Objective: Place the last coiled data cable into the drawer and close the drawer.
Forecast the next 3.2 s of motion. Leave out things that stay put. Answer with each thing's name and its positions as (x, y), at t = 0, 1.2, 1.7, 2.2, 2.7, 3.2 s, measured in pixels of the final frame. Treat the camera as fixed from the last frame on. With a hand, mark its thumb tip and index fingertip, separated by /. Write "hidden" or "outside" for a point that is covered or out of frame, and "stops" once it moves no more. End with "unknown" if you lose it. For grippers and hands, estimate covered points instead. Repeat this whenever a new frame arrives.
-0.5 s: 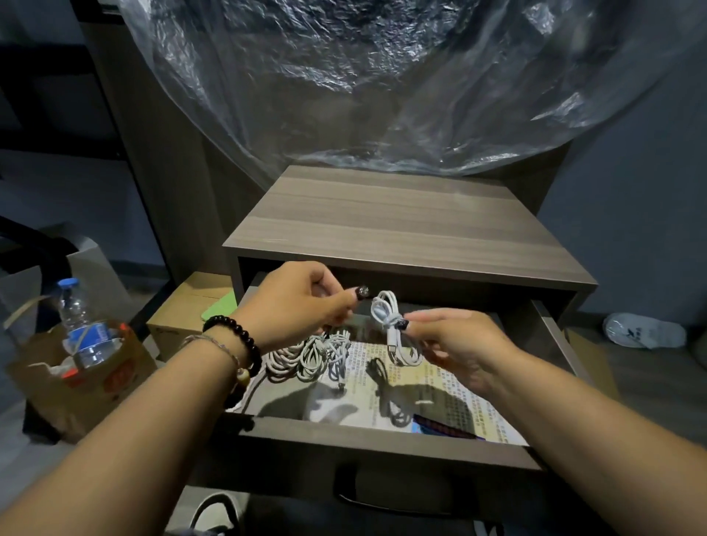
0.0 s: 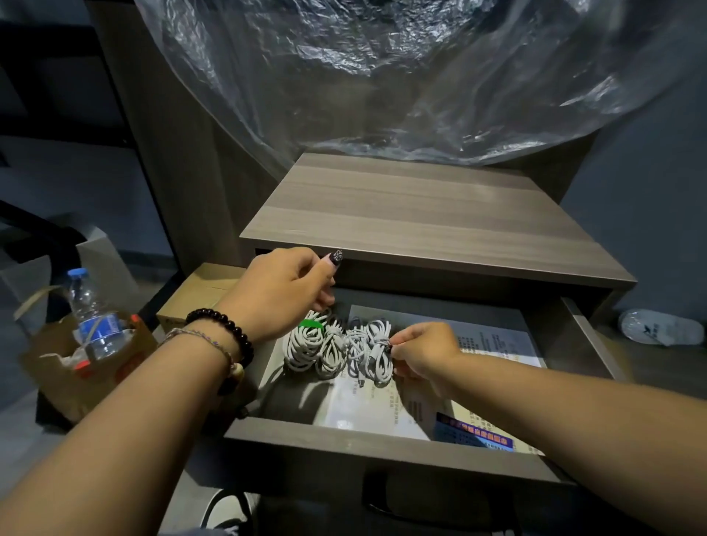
coiled white data cable: (378, 353) (420, 378) hidden hidden hidden hidden
wooden drawer with black handle: (425, 484) (445, 483) (449, 421) (434, 344) (429, 308) (426, 300)
left hand: (333, 253)/(334, 282) (465, 449)/(418, 426) (450, 395)/(428, 343) (438, 314)/(386, 232) (434, 279)/(388, 206) (432, 267)/(391, 239)
right hand: (395, 348)/(390, 345) (489, 395)/(481, 380) (518, 391)/(508, 322) (479, 322)/(496, 245) (465, 281)/(477, 237) (464, 278)/(479, 242)

